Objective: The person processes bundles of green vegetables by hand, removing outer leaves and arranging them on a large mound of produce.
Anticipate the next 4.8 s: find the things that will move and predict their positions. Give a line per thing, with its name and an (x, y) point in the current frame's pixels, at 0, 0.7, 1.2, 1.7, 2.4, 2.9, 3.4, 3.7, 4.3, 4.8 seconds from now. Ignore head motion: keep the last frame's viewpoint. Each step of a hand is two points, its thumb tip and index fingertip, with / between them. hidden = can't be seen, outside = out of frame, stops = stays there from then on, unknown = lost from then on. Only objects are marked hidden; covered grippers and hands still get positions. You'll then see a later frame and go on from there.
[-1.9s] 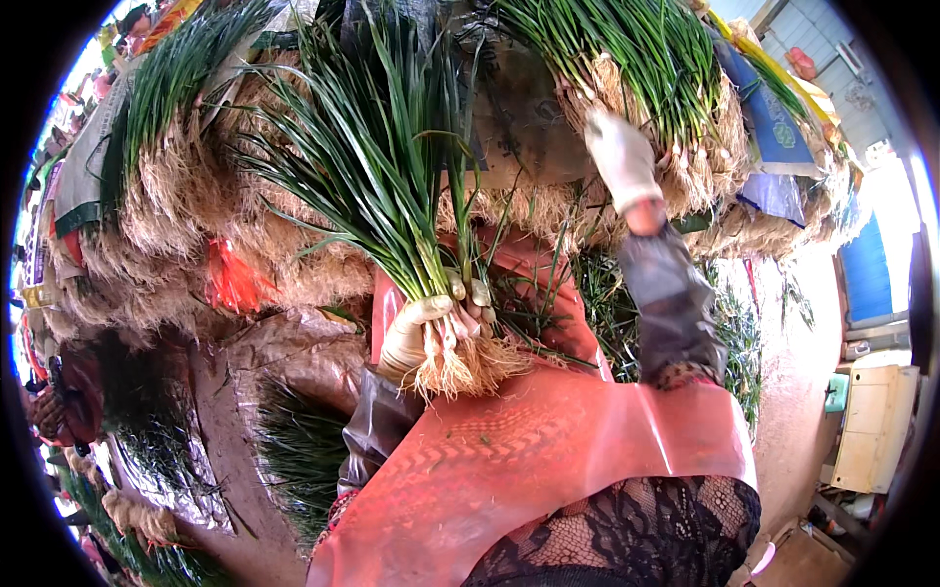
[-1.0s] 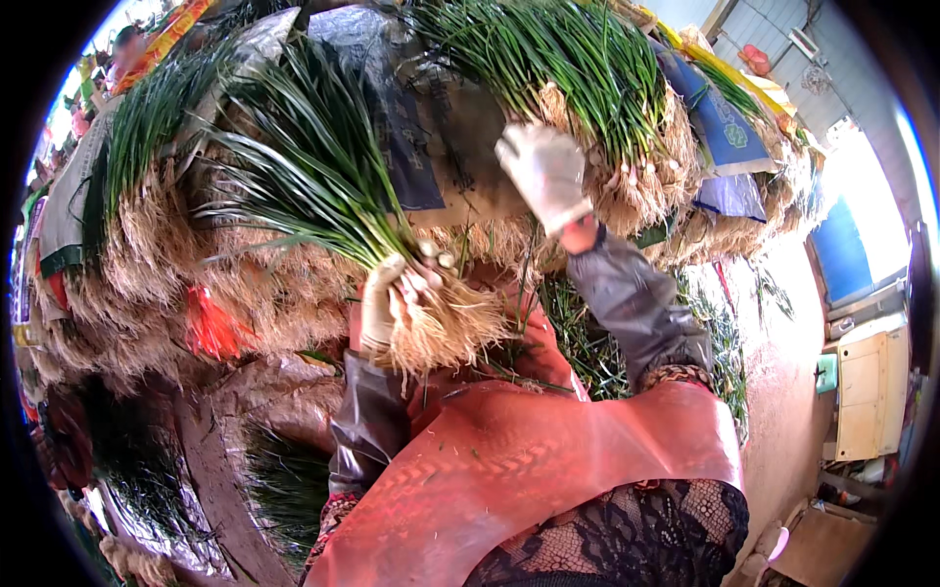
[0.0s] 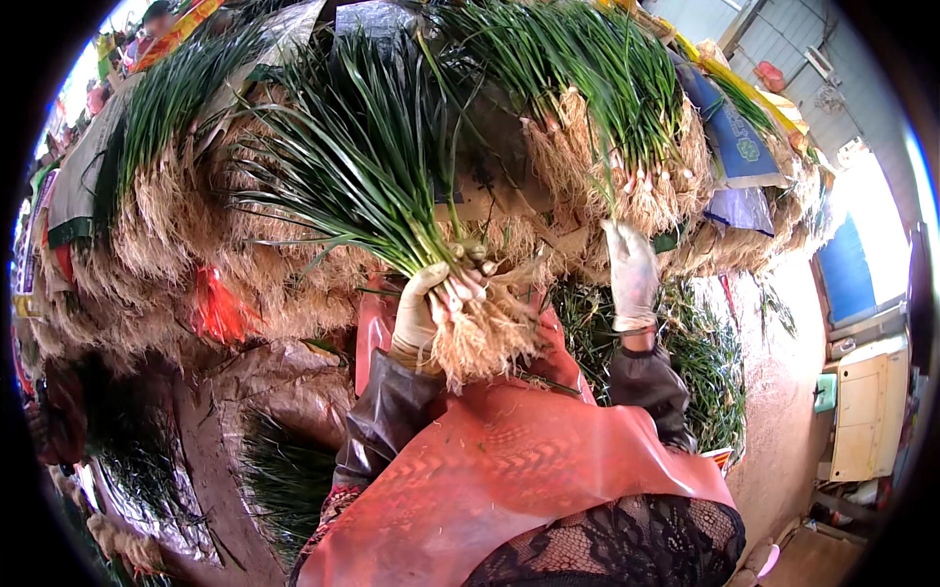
large bunch of green onions: (394, 213) (403, 221) (399, 205) (386, 217) (403, 210) (405, 218) (422, 223) (425, 207) (433, 207) (465, 211)
left hand: (438, 267)/(461, 249) (445, 276)/(465, 264) (433, 278)/(461, 263) (433, 289)/(461, 270) (465, 283)/(487, 284) (470, 300)/(497, 288) (482, 302)/(501, 309) (455, 295)/(455, 296) (444, 286)/(444, 285) (526, 278)/(534, 278)
right hand: (608, 234)/(608, 228) (486, 198)/(490, 195) (518, 206)/(538, 210) (545, 229)/(533, 223) (482, 227)/(479, 227) (624, 280)/(631, 277) (498, 279)/(490, 270) (488, 279)/(496, 279) (516, 257)/(497, 248) (527, 253)/(511, 254)

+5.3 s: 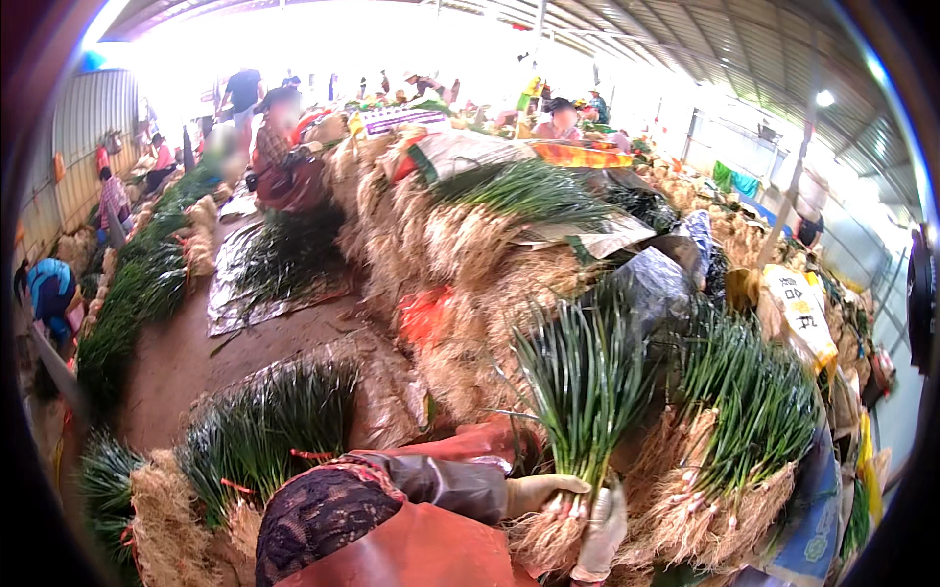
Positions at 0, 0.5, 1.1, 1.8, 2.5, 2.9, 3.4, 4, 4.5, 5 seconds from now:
large bunch of green onions: (585, 418) (599, 409) (597, 395) (563, 395) (564, 371) (584, 362) (426, 291) (254, 331) (304, 395) (371, 352)
left hand: (588, 487)/(583, 506) (616, 477)/(618, 485) (605, 464)/(609, 475) (551, 468)/(552, 482) (550, 444)/(571, 451) (581, 426)/(588, 438) (377, 229)/(391, 236) (281, 360)/(284, 362) (333, 429)/(334, 433) (378, 408)/(379, 407)
right hand: (609, 500)/(614, 485) (597, 496)/(626, 467) (625, 490)/(641, 472) (563, 465)/(567, 456) (562, 539)/(576, 533) (500, 517)/(524, 499) (540, 557)/(560, 545) (510, 507)/(519, 500) (506, 501)/(517, 496) (367, 396)/(381, 386)

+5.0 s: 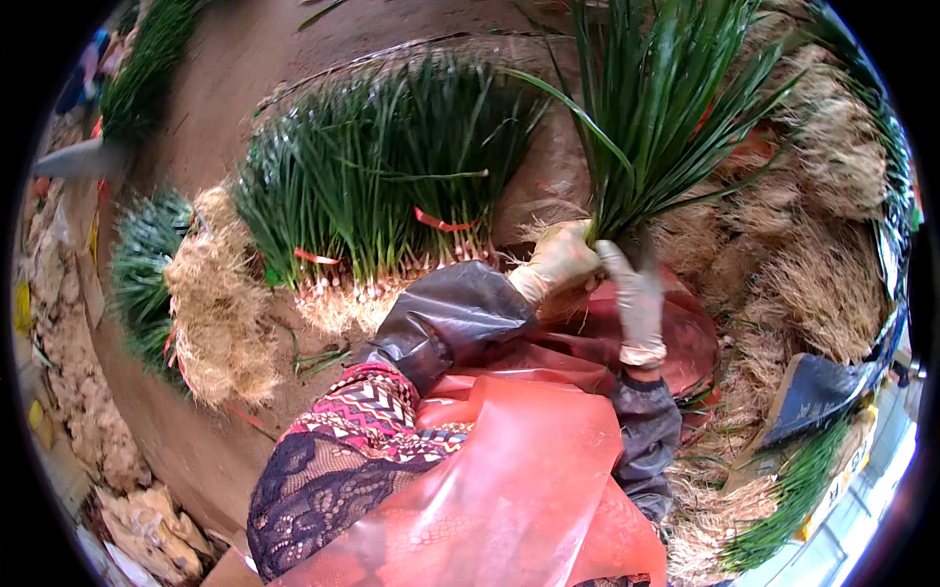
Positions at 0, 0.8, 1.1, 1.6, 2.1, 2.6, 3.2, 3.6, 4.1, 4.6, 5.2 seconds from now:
large bunch of green onions: (639, 154) (729, 205) (722, 216) (699, 219) (687, 206) (674, 192) (673, 191) (673, 193) (596, 199) (467, 198) (475, 199)
left hand: (610, 256)/(609, 249) (618, 257)/(623, 231) (455, 171)/(451, 165) (448, 199)/(449, 194) (443, 236)/(449, 228) (370, 211)/(366, 214) (420, 146)/(420, 139) (571, 252)/(580, 233) (548, 188)/(562, 190) (451, 224)/(442, 227) (403, 283)/(400, 272)
right hand: (616, 251)/(632, 226) (650, 233)/(641, 240) (653, 237)/(649, 243) (645, 239)/(643, 244) (617, 241)/(619, 237) (618, 231)/(615, 242) (597, 221)/(597, 223) (569, 234)/(574, 237) (557, 263)/(591, 222) (562, 295)/(569, 275) (559, 292)/(565, 271)

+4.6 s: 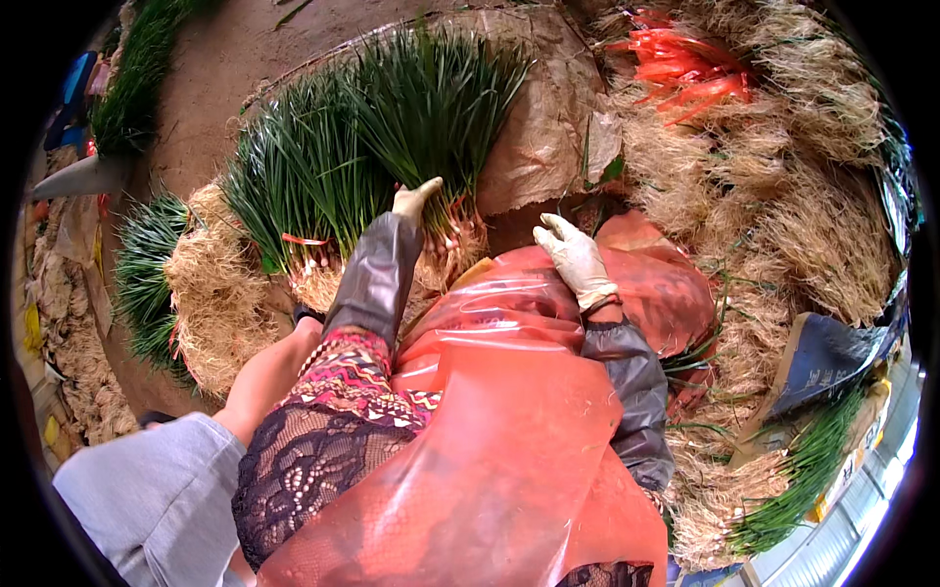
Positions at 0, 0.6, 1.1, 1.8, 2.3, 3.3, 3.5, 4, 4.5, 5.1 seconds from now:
small bunch of green onions: hidden hidden hidden hidden hidden hidden hidden hidden (800, 434) (786, 345)
left hand: (436, 183)/(429, 187) (395, 242)/(392, 232) (368, 218)/(371, 225) (461, 229)/(427, 227) (395, 209)/(400, 215) (384, 186)/(380, 178) (498, 176)/(495, 165) (494, 168)/(492, 160) (644, 202)/(654, 198) (734, 379)/(709, 410)
right hand: (538, 235)/(546, 218) (534, 231)/(542, 214) (530, 225)/(539, 209) (542, 235)/(549, 219) (539, 235)/(545, 219) (540, 232)/(546, 217) (538, 245)/(543, 223) (611, 271)/(620, 253) (783, 426)/(779, 434) (751, 364)/(743, 350)

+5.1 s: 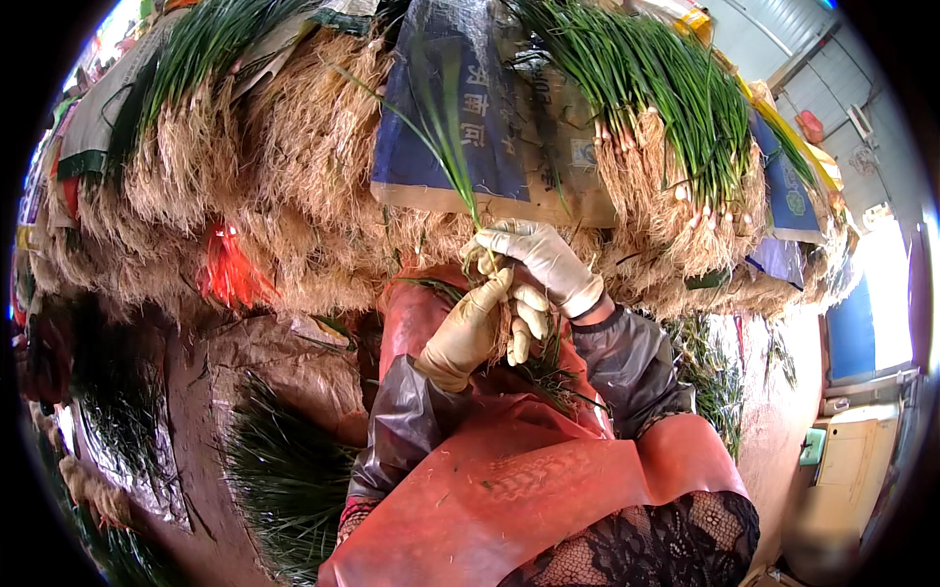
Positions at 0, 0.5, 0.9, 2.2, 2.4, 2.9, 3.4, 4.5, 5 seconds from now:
small bunch of green onions: (463, 183) (489, 201) (535, 271) (506, 191) (543, 177) (538, 203) (519, 216) (541, 179) (559, 180)
left hand: (501, 272)/(540, 305) (513, 289)/(541, 331) (503, 302)/(513, 298) (523, 271)/(533, 272) (548, 265)/(556, 274) (573, 296)/(572, 272) (531, 272)/(544, 284) (524, 277)/(539, 275) (551, 270)/(573, 291)
right hand: (490, 236)/(475, 247) (493, 233)/(489, 233) (567, 320)/(580, 312) (515, 240)/(525, 240) (550, 215)/(561, 227) (547, 272)/(536, 277) (535, 249)/(548, 263) (518, 227)/(525, 240) (552, 209)/(546, 218)

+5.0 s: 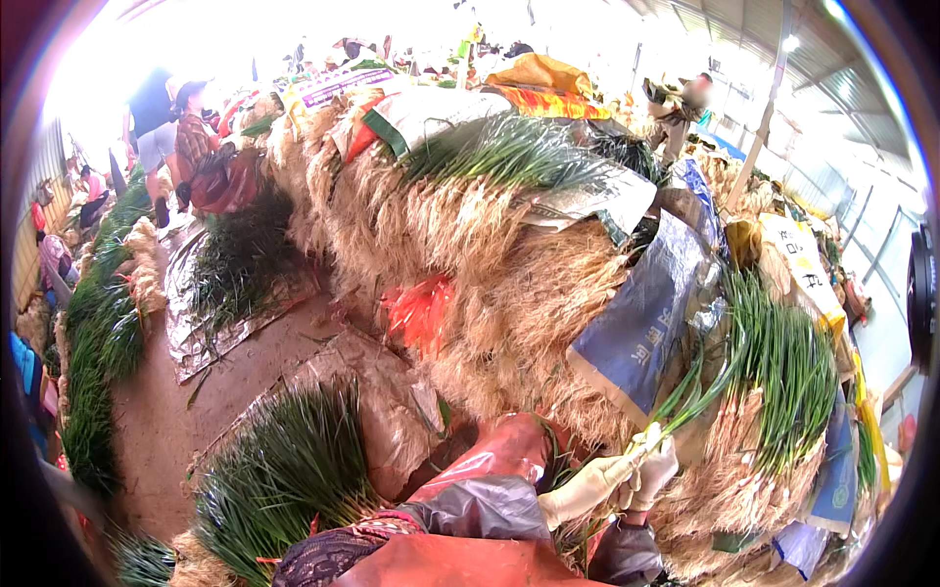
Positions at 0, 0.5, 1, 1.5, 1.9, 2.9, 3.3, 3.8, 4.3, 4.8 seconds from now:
small bunch of green onions: (673, 411) (659, 436) (656, 439) (672, 431) (646, 424) (642, 368) (640, 387) (624, 372) (633, 391) (649, 426)
single green onion stalk: hidden hidden hidden hidden hidden hidden hidden (792, 418) (769, 430) (693, 412)
left hand: (632, 460)/(635, 483) (632, 478)/(634, 486) (619, 489)/(622, 506) (614, 498)/(629, 496) (610, 502)/(609, 513) (638, 429)/(654, 423) (634, 441)/(625, 459) (623, 432)/(633, 439) (640, 438)/(649, 451) (658, 475)/(657, 486)
right hand: (656, 431)/(649, 436) (635, 482)/(627, 471) (627, 482)/(617, 493) (645, 445)/(636, 434) (641, 416)/(629, 410) (720, 417)/(739, 396) (721, 425)/(733, 405) (762, 437)/(770, 446) (747, 446)/(755, 455) (677, 436)/(666, 435)

